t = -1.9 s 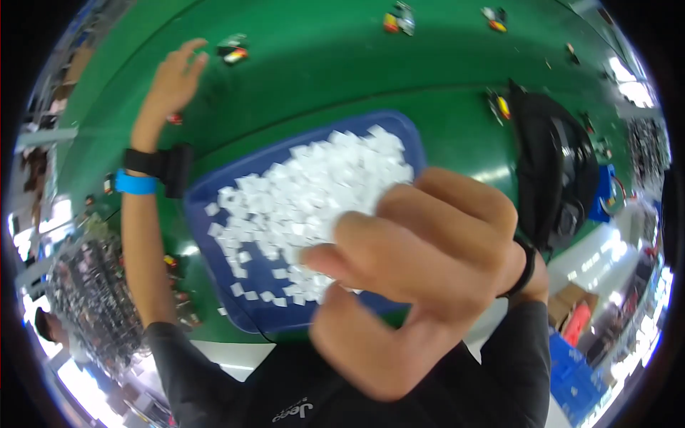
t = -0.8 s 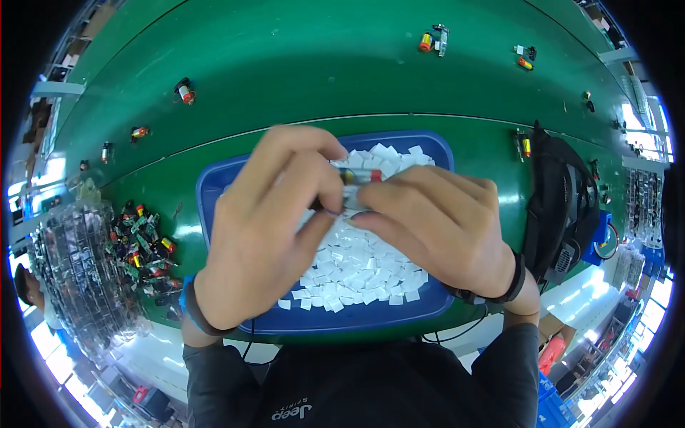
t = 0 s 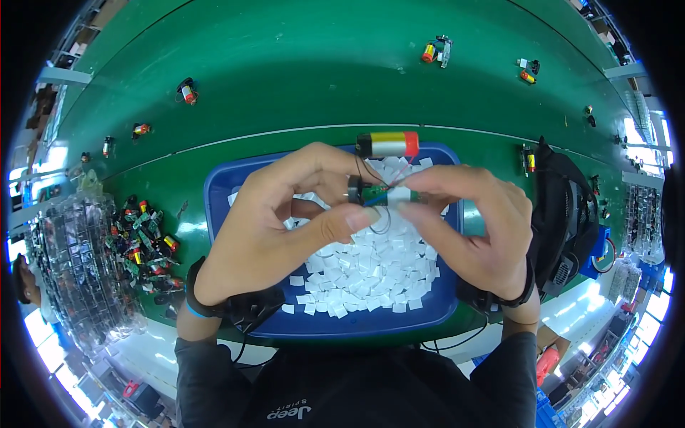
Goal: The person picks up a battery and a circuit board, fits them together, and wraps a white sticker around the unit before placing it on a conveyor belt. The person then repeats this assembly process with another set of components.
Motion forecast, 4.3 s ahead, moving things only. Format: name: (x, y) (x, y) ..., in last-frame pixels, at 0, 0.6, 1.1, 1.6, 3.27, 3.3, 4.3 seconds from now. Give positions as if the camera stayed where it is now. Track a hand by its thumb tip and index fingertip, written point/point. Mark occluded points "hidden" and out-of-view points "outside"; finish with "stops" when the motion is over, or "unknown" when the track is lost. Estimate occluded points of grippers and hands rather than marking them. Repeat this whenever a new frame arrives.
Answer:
battery and circuit board unit: (383, 173) (375, 167) (393, 202) (365, 226) (376, 208) (377, 203) (227, 100)
battery and circuit board unit: (436, 51) (436, 51) (436, 51) (436, 51) (436, 51) (436, 51) (363, 150)
left hand: (362, 215)/(362, 177) (360, 215)/(355, 177) (361, 220)/(364, 193) (340, 213)/(367, 199) (381, 219)/(393, 175) (380, 215)/(391, 172) (333, 199)/(329, 114)
right hand: (408, 210)/(413, 184) (420, 200)/(427, 180) (407, 219)/(410, 182) (398, 236)/(402, 233) (398, 230)/(402, 200) (398, 226)/(400, 198) (410, 188)/(393, 167)

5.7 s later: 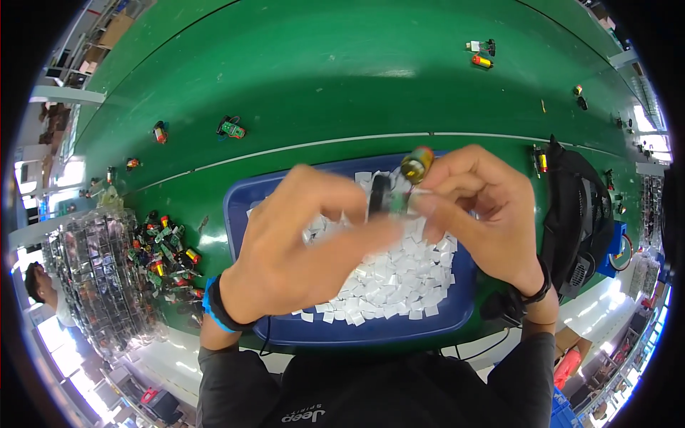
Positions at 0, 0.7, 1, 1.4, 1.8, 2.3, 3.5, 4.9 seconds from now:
battery and circuit board unit: (398, 189) (394, 170) (420, 195) (417, 198) (412, 201) (396, 204) (427, 208) (335, 90)
left hand: (369, 246)/(385, 220) (366, 205)/(355, 142) (387, 228)/(390, 170) (386, 221)/(398, 177) (390, 211)/(405, 170) (388, 236)/(404, 189) (400, 229)/(402, 176) (347, 93)/(333, 95)
right hand: (418, 214)/(423, 186) (445, 197)/(445, 176) (436, 205)/(431, 163) (441, 217)/(440, 194) (438, 233)/(437, 221) (436, 237)/(434, 225) (426, 235)/(431, 214) (447, 55)/(453, 33)

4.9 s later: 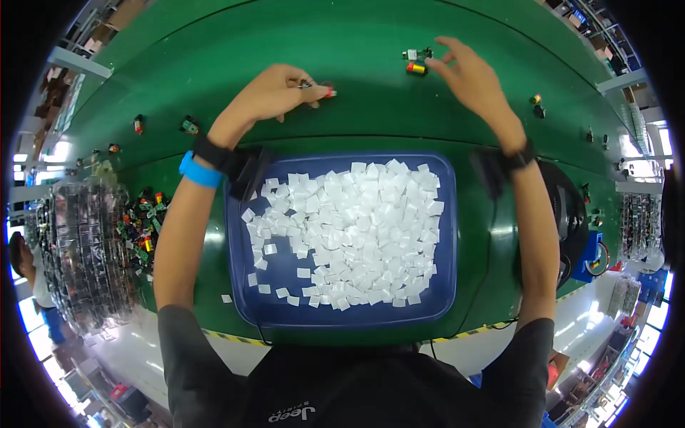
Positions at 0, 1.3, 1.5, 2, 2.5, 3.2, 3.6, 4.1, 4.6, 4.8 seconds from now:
battery and circuit board unit: (316, 91) (227, 89) stops
battery and circuit board unit: (416, 61) (381, 182) (387, 183) (377, 185) (369, 170) (356, 162) (371, 195) (353, 203) (364, 182) (363, 178)
left hand: (328, 95)/(316, 96) (342, 184)/(348, 192) (357, 193)/(361, 197) (366, 219)/(365, 201) (360, 198)/(367, 177) (339, 178)/(341, 168) (338, 206)/(348, 197) (337, 176)/(366, 178) (350, 202)/(371, 167) (349, 203)/(370, 163)
right hand: (432, 63)/(440, 42) (394, 199)/(403, 110) (408, 190)/(425, 100) (408, 170)/(406, 112) (395, 191)/(400, 175) (412, 189)/(411, 178) (381, 213)/(378, 178) (380, 220)/(383, 208) (389, 208)/(380, 193) (393, 195)/(384, 180)

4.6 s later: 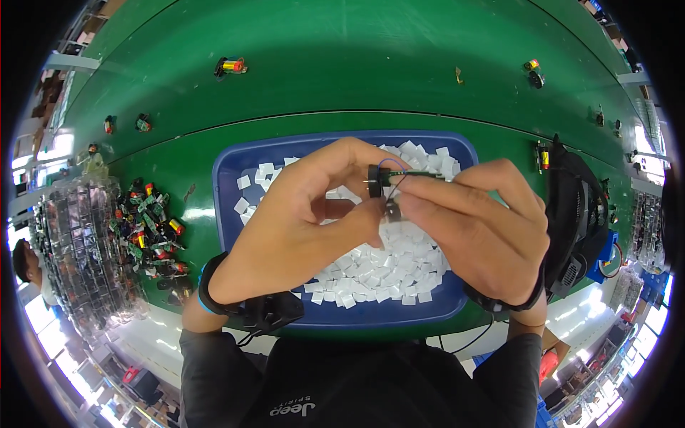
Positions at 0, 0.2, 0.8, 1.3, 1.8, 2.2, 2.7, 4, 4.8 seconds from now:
battery and circuit board unit: (392, 186) (391, 181) (394, 188) (391, 178) (395, 187) (361, 68) hidden (256, 41) (256, 41)
battery and circuit board unit: (534, 74) (534, 74) (534, 74) (534, 74) (534, 74) (534, 74) (525, 64) (438, 163) (428, 170)
left hand: (373, 209)/(401, 166) (373, 212)/(400, 162) (385, 218)/(398, 165) (390, 205)/(393, 142) (390, 200)/(409, 158) (380, 88)/(374, 75) (293, 75)/(293, 45) (402, 181)/(402, 201) (393, 208)/(409, 170)
right hand: (420, 219)/(415, 206) (425, 203)/(421, 189) (423, 201)/(419, 185) (422, 208)/(447, 160) (432, 205)/(449, 161) (473, 115)/(472, 70) (534, 68)/(536, 60) (465, 221)/(468, 197) (449, 204)/(466, 190)

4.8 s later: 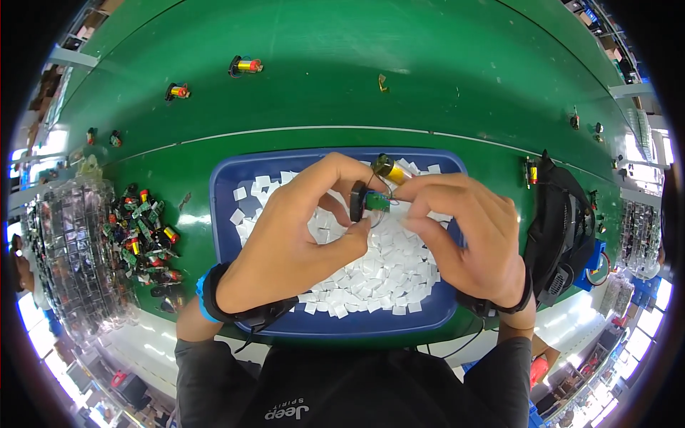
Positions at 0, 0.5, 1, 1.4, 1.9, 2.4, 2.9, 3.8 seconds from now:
battery and circuit board unit: (379, 190) (399, 208) (423, 212) (430, 232) (443, 237) (453, 248) (480, 213) (482, 217)
left hand: (361, 224)/(375, 190) (374, 239)/(392, 204) (400, 249)/(407, 214) (409, 243)/(410, 217) (418, 253)/(421, 238) (423, 243)/(430, 237) (459, 213)/(465, 198) (459, 243)/(472, 200)
right hand: (412, 220)/(423, 207) (436, 199)/(431, 146) (426, 224)/(429, 169) (442, 216)/(453, 200) (449, 241)/(456, 230) (464, 250)/(474, 249) (480, 238)/(490, 218) (495, 223)/(499, 214)

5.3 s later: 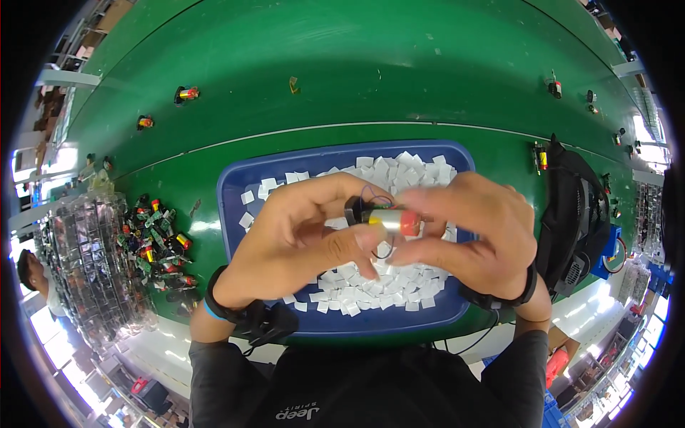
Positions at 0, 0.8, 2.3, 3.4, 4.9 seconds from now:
battery and circuit board unit: (383, 218) (288, 92) stops
left hand: (380, 236)/(387, 198) (175, 190)/(171, 162) (403, 197)/(395, 151) (382, 190)/(400, 156) (404, 234)/(394, 165)
right hand: (402, 234)/(414, 186) (426, 195)/(426, 177) (433, 208)/(445, 161) (448, 206)/(447, 184) (439, 193)/(452, 174)

